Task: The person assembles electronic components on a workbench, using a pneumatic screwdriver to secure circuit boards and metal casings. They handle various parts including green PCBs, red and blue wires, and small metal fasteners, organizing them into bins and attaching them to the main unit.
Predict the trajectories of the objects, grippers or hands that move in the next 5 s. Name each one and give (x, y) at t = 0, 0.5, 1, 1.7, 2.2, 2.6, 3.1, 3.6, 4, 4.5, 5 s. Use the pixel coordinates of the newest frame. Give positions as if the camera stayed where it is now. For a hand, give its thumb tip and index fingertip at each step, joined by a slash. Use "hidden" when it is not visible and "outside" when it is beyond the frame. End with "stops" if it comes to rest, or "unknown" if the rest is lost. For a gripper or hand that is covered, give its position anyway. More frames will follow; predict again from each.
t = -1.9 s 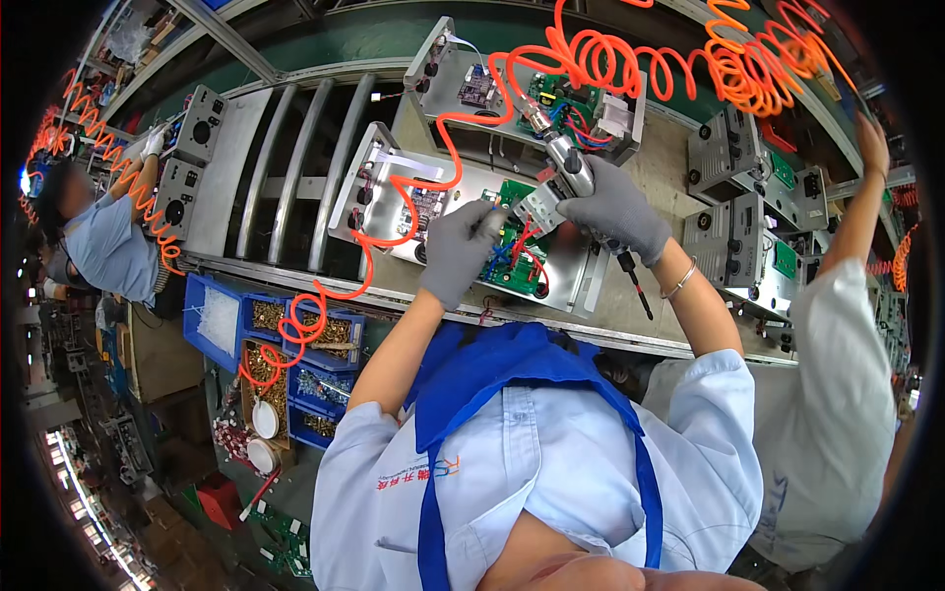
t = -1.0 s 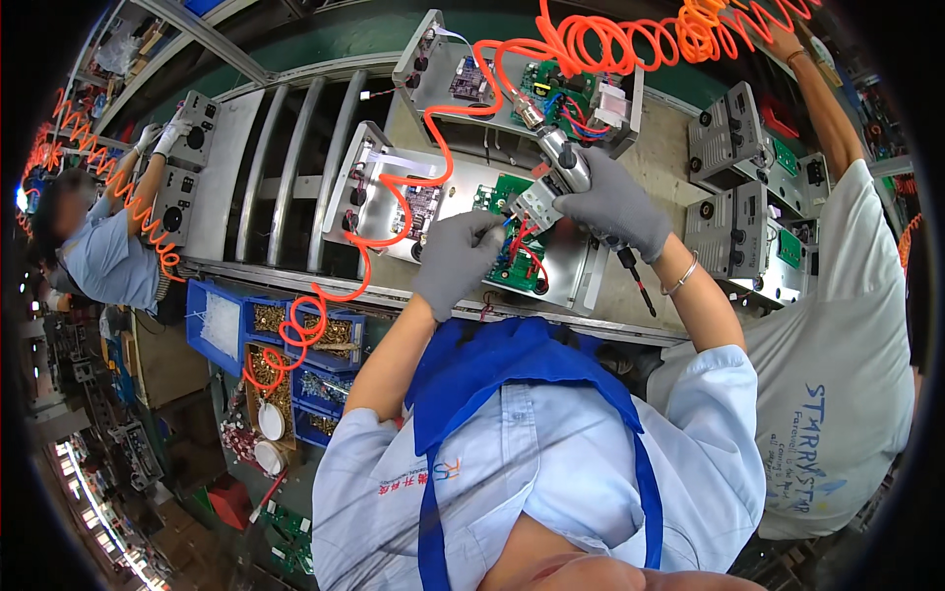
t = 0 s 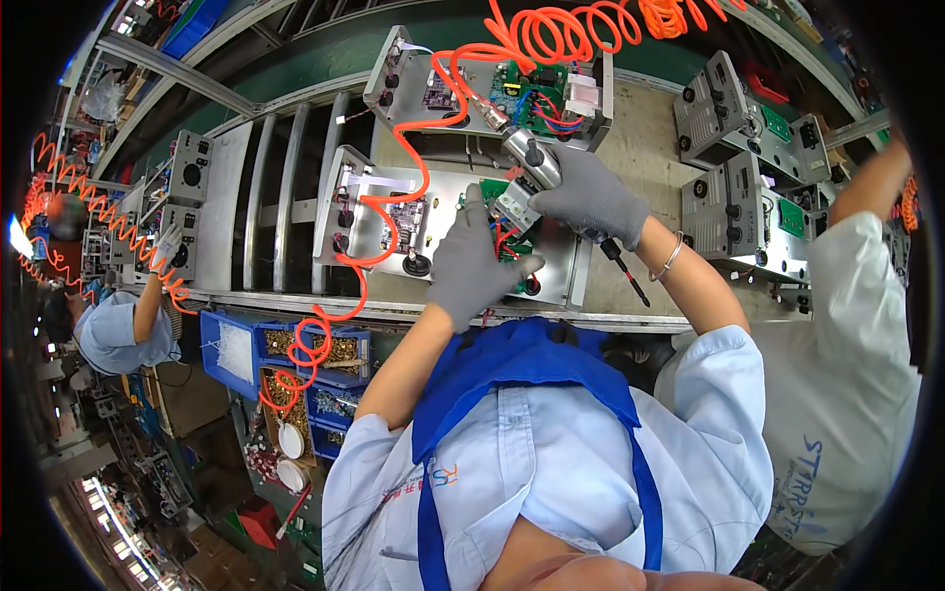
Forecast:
pneumatic screwdriver: (552, 177) (591, 128) (647, 124) (589, 124) (547, 177) (546, 177) (541, 177) (537, 179) (533, 179) (522, 178) (650, 93)
red wire: hidden hidden hidden hidden (456, 250) (466, 236) (478, 218) (488, 225) (491, 221) hidden hidden
left hand: (528, 257)/(470, 188) (530, 236)/(496, 200) (527, 239)/(493, 193) (535, 238)/(503, 199) (451, 243)/(463, 235) (460, 231)/(477, 224) (479, 235)/(476, 222) (484, 238)/(482, 228) (491, 232)/(479, 215) (529, 235)/(493, 195) (529, 238)/(496, 196)
right hand: (539, 202)/(538, 166) (569, 149)/(561, 132) (593, 117)/(612, 77) (571, 165)/(579, 131) (552, 204)/(552, 168) (552, 203)/(553, 172) (549, 201)/(546, 166) (539, 201)/(539, 167) (539, 206)/(537, 165) (527, 202)/(523, 161) (609, 88)/(622, 41)

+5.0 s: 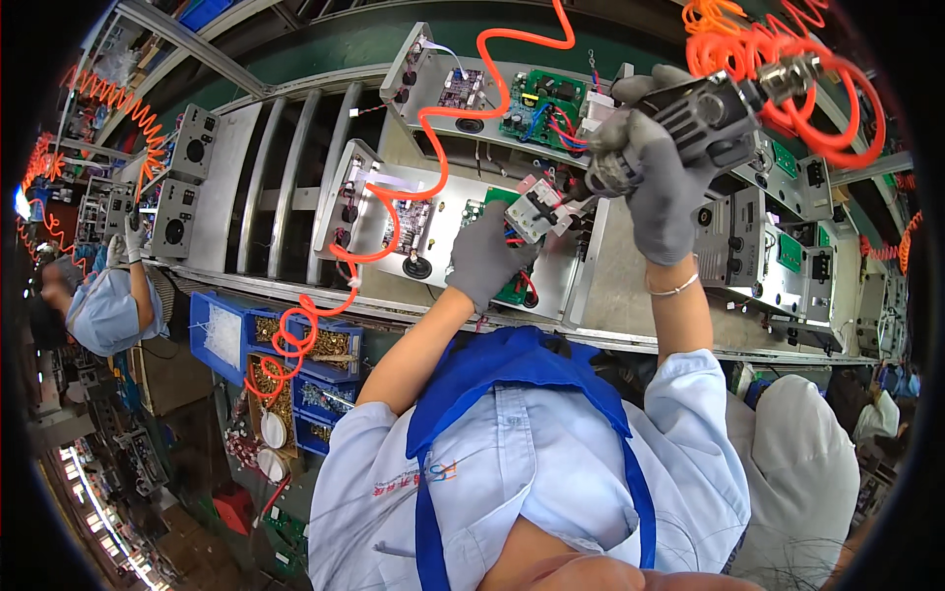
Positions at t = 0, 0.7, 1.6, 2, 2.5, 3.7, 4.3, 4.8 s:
pneumatic screwdriver: (679, 129) (653, 140) (619, 246) (603, 254) (588, 235) (504, 377) (544, 365) (650, 356)
grey-white circuit breaker: (536, 211) (546, 222) (549, 273) (548, 278) (538, 271) (431, 259) stops
metal chassis with wired circuit boards: (447, 226) (447, 226) (468, 230) (464, 235) (449, 233) (382, 233) stops
left hand: (535, 251)/(505, 206) (538, 259)/(513, 211) (535, 306)/(552, 241) (535, 310)/(554, 243) (525, 290)/(541, 232) (302, 289)/(298, 287) (299, 304)/(294, 292) (415, 295)/(413, 269)
right hand: (640, 119)/(658, 72) (599, 134)/(624, 91) (600, 242)/(603, 235) (589, 241)/(586, 242) (567, 242)/(563, 244) (427, 334)/(408, 307) (442, 324)/(430, 299) (604, 377)/(609, 340)

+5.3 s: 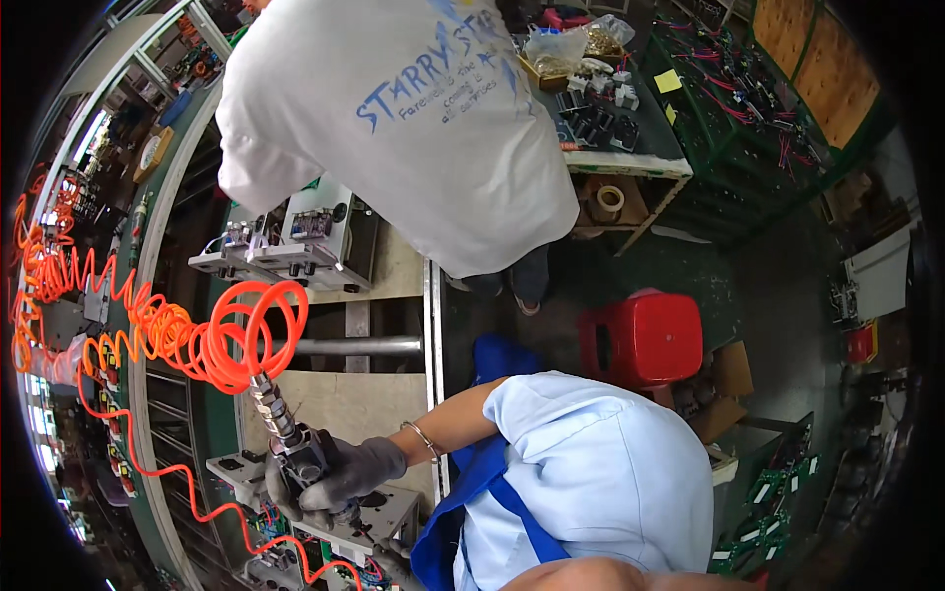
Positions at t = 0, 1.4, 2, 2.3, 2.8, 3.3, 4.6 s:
pneumatic screwdriver: (303, 462) (309, 479) (319, 497) (330, 485) (342, 470) (361, 429) (378, 435)
metal chassis with wired circuit boards: (332, 561) (332, 561) (332, 561) (332, 561) (332, 561) (345, 581) (350, 575)
left hand: (377, 516)/(368, 502) (349, 560)/(359, 548) (372, 568)/(376, 553) (372, 569)/(381, 554) (371, 564)/(382, 541) (382, 570)/(320, 560) (388, 558)/(336, 545)
right hand: (310, 509)/(287, 502) (311, 461)/(269, 450) (321, 478)/(277, 471) (329, 468)/(286, 457) (337, 450)/(302, 441) (346, 404)/(333, 401) (363, 417)/(355, 409)

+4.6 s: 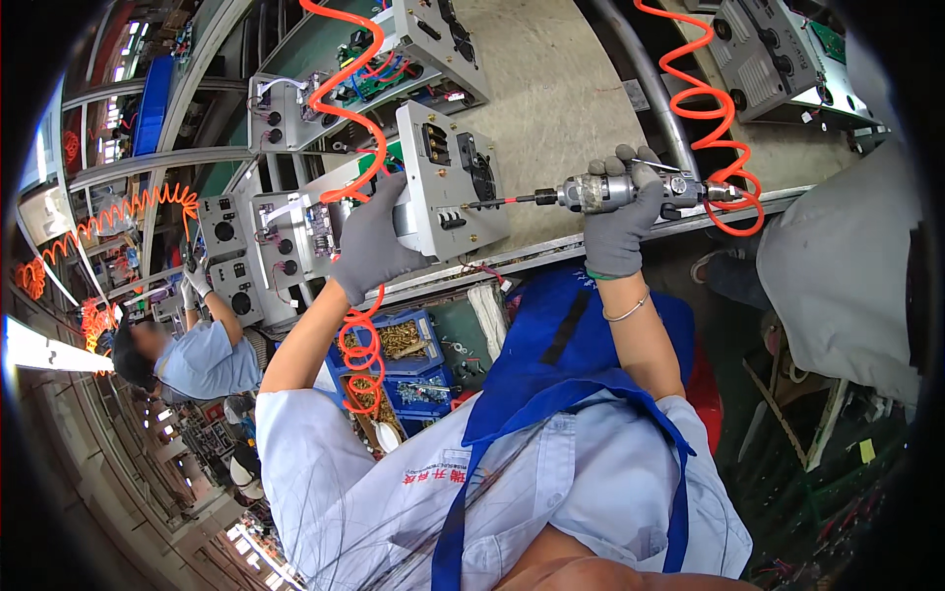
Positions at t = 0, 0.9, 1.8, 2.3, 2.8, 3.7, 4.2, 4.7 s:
pneumatic screwdriver: (620, 192) (619, 189) (643, 213) (622, 218) (639, 201) (624, 179) (624, 175) (617, 182)
metal chassis with wired circuit boards: (376, 214) (371, 217) (346, 214) (346, 214) (346, 214) (362, 212) stops
left hand: (433, 254)/(414, 177) (435, 254)/(407, 176) (392, 232)/(430, 237) (389, 230)/(426, 235) (398, 233)/(437, 256) (420, 210)/(414, 177) (416, 241)/(400, 180) (444, 235)/(416, 162)
right hand: (644, 168)/(642, 149) (639, 165)/(637, 147) (684, 217)/(693, 128) (668, 217)/(670, 126) (694, 193)/(688, 122) (655, 156)/(653, 122) (658, 151)/(656, 122) (641, 158)/(640, 132)

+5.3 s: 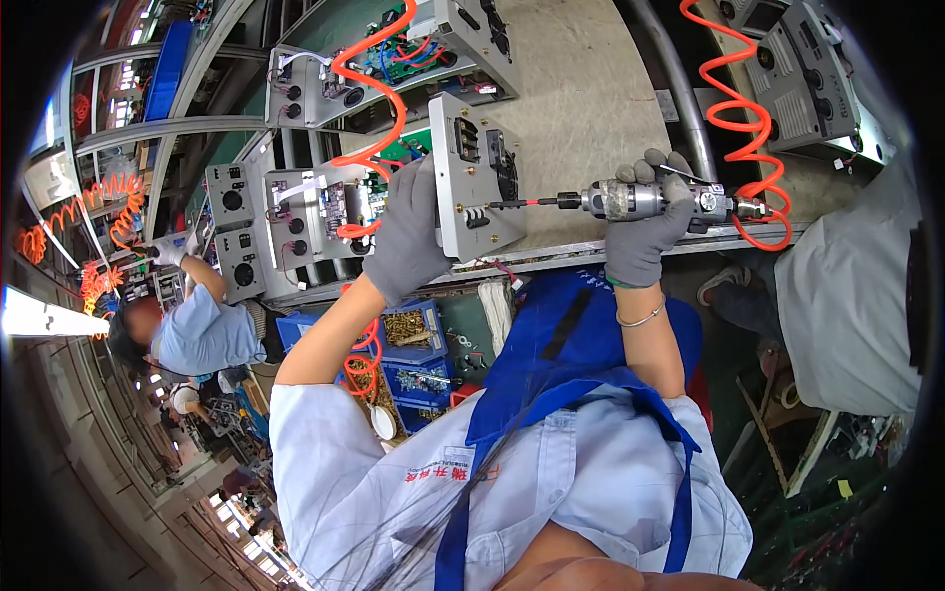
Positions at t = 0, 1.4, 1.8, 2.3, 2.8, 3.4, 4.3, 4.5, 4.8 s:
pneumatic screwdriver: (650, 199) (646, 192) (668, 182) (482, 159) (417, 187) (446, 163) (758, 254) (799, 246) (880, 236)
loose orange coiled air hose: (369, 152) (369, 152) (369, 152) (369, 152) (222, 289) (305, 130) hidden hidden hidden
metal chassis with wired circuit boards: (384, 204) (386, 202) (378, 203) (277, 252) stops
metal chassis with small green board: hidden hidden hidden hidden hidden (793, 95) (793, 95) (785, 92) (764, 102)
left hand: (466, 233)/(442, 153) (470, 231)/(442, 152) (468, 234)/(434, 158) (368, 227)/(341, 206) (295, 356)/(273, 361) (337, 291)/(319, 280) (733, 15)/outside (720, 15)/outside (697, 3)/outside
right hand: (673, 180)/(674, 156) (665, 166)/(664, 152) (690, 163)/(680, 138) (451, 178)/(446, 153) (396, 218)/(389, 176) (438, 186)/(449, 158) (738, 227)/(753, 215) (779, 218)/(800, 203) (863, 205)/(876, 195)

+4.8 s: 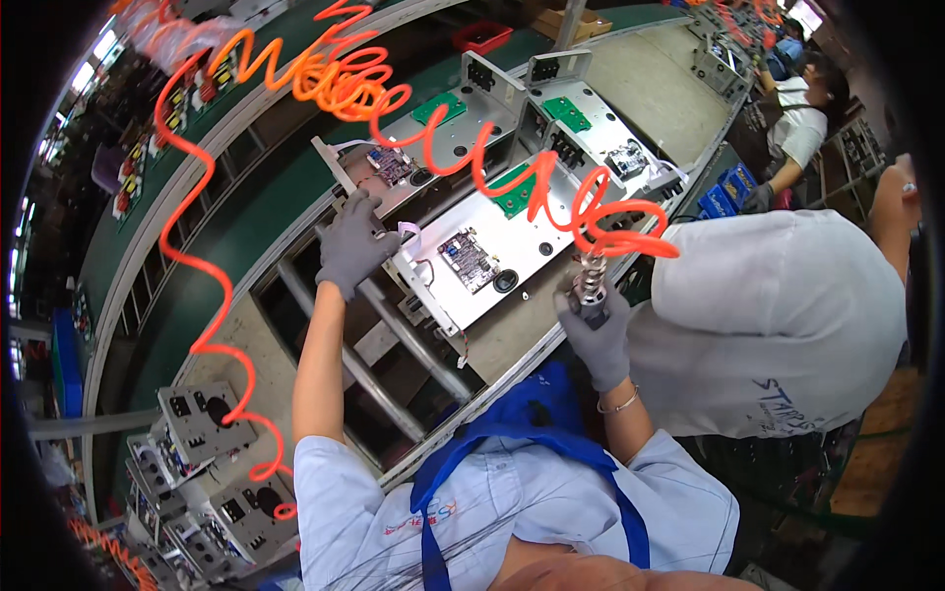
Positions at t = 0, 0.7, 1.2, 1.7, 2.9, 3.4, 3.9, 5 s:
pneumatic screwdriver: (591, 300) (685, 257) (681, 192) (684, 165) (712, 237) (669, 240) (650, 241) (719, 127)
metal chassis with small green board: (421, 140) (365, 188) stops
metal chassis with small green board: (490, 244) (427, 321) (404, 326) stops
metal chassis with small green board: (594, 137) (594, 137) (594, 137) (587, 164) (574, 125) (559, 175) (568, 164) (677, 107)
beige conveyor pallet: (657, 81) (657, 81) (657, 81) (657, 81) (668, 117) (650, 113) stops
left hand: (392, 241)/(375, 202) (304, 319)/(286, 285) (387, 348)/(364, 286) (643, 194)/(638, 172) (652, 174)/(637, 158) (499, 103)/(495, 77) (497, 96)/(494, 92) (547, 171)/(542, 164)
right hand: (560, 299)/(572, 276) (661, 249)/(670, 239) (661, 188)/(666, 182) (672, 163)/(677, 156) (698, 236)/(700, 227) (671, 257)/(652, 231) (673, 252)/(647, 235) (716, 141)/(700, 124)

